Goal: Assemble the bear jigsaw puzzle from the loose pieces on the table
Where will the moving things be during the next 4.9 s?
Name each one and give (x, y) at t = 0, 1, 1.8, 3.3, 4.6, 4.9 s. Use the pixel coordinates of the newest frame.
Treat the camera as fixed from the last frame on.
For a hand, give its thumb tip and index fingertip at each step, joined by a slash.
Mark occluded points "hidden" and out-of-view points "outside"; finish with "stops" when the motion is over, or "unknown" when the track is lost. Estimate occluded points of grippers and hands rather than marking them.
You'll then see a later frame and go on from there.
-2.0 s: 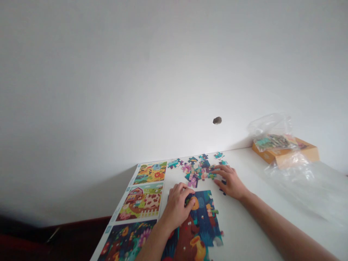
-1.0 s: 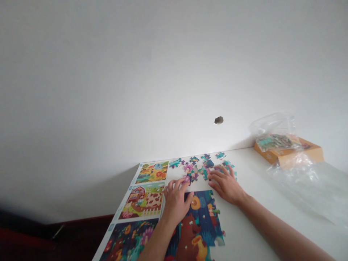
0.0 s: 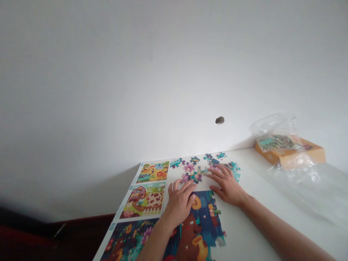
dark purple jigsaw piece: hidden hidden hidden (217, 171) (205, 191) (217, 174)
right hand: (212, 187)/(206, 177) (216, 180)/(211, 178) (218, 176)/(214, 169) (219, 175)/(216, 167) (209, 193)/(202, 182) (218, 176)/(214, 171)

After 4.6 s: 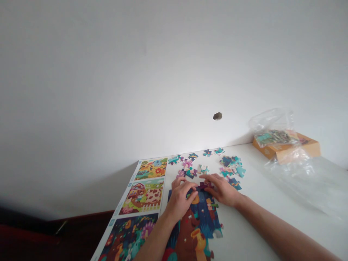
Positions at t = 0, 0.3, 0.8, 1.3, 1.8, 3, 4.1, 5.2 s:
teal jigsaw piece: (174, 160) (174, 160) (174, 160) (176, 160) (194, 177) (199, 187) (199, 188) (215, 235)
dark purple jigsaw piece: (203, 186) (215, 170) hidden hidden hidden hidden hidden (219, 171)
left hand: (195, 191)/(198, 188) (190, 187)/(190, 179) (185, 184)/(185, 173) (178, 163)/(175, 159) (187, 181)/(192, 177) (191, 187)/(196, 183) (192, 187)/(194, 183) (195, 190)/(200, 189)
right hand: (207, 187)/(200, 177) (216, 171)/(212, 166) (207, 182)/(203, 175) (208, 181)/(204, 179) (207, 184)/(200, 170) (208, 188)/(199, 179) (206, 197)/(205, 190) (227, 250)/(217, 219)

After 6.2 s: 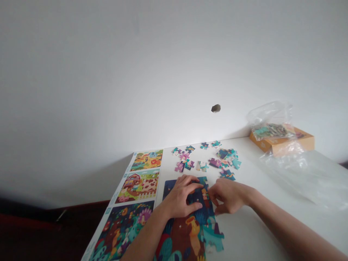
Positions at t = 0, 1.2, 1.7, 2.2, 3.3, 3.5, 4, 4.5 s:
teal jigsaw piece: (213, 236) (213, 238) (213, 238) (217, 240) (230, 198) (226, 181) hidden hidden
left hand: (202, 208)/(204, 188) (209, 236)/(209, 189) (207, 223)/(208, 189) (199, 199)/(206, 187) (198, 200)/(206, 187) (197, 198)/(205, 187) (181, 178)/(183, 167) (208, 199)/(209, 184)
right hand: (219, 215)/(217, 207) (220, 234)/(220, 213) (219, 232)/(212, 217) (222, 234)/(210, 222) (235, 193)/(229, 189) (230, 175)/(227, 174) (209, 179)/(203, 176) (209, 179)/(203, 176)

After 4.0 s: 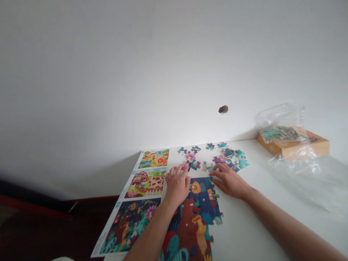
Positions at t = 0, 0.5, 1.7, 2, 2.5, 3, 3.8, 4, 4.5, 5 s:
left hand: (187, 177)/(189, 167) (214, 199)/(215, 184) (202, 188)/(205, 180) (193, 181)/(194, 172) stops
right hand: (215, 179)/(209, 176) (215, 180)/(209, 176) (235, 159)/(233, 159) (229, 161)/(227, 158) (211, 176)/(209, 165) (216, 168)/(216, 157) (232, 161)/(231, 154) (229, 160)/(226, 152) (228, 162)/(223, 158) (229, 161)/(224, 156)

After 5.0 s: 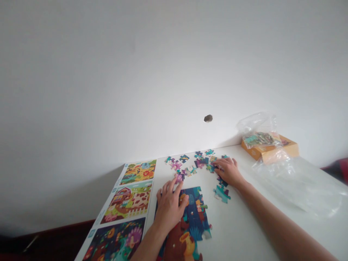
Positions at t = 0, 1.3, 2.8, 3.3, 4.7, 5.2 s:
green and purple jigsaw piece: (181, 174) (181, 174) (188, 177) (196, 182) (205, 250) outside
pink flower jigsaw piece: (178, 178) (171, 178) (168, 179) stops
left hand: (183, 195)/(183, 183) (180, 193)/(176, 182) (183, 195)/(188, 183) (187, 197)/(194, 186) (187, 196)/(189, 185) (187, 196)/(189, 185)
right hand: (217, 169)/(213, 164) (214, 170)/(210, 163) (200, 189)/(194, 181) (199, 186)/(196, 177) outside/(213, 234) outside

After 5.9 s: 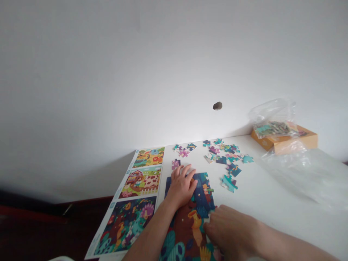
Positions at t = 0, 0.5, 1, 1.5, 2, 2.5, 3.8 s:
pink flower jigsaw piece: (176, 165) (176, 165) (176, 165) (176, 165) (176, 164) (178, 165) (183, 163)
left hand: (195, 181)/(196, 171) (195, 181)/(196, 171) (194, 181)/(196, 171) (195, 180)/(197, 172) (182, 174)/(180, 165) (183, 174)/(182, 167) (201, 190)/(202, 175)
right hand: (219, 258)/(221, 247) (219, 258)/(218, 246) (220, 260)/(213, 241) (215, 173)/(215, 173) (214, 177)/(217, 174) (216, 176)/(210, 177) (218, 184)/(209, 173)

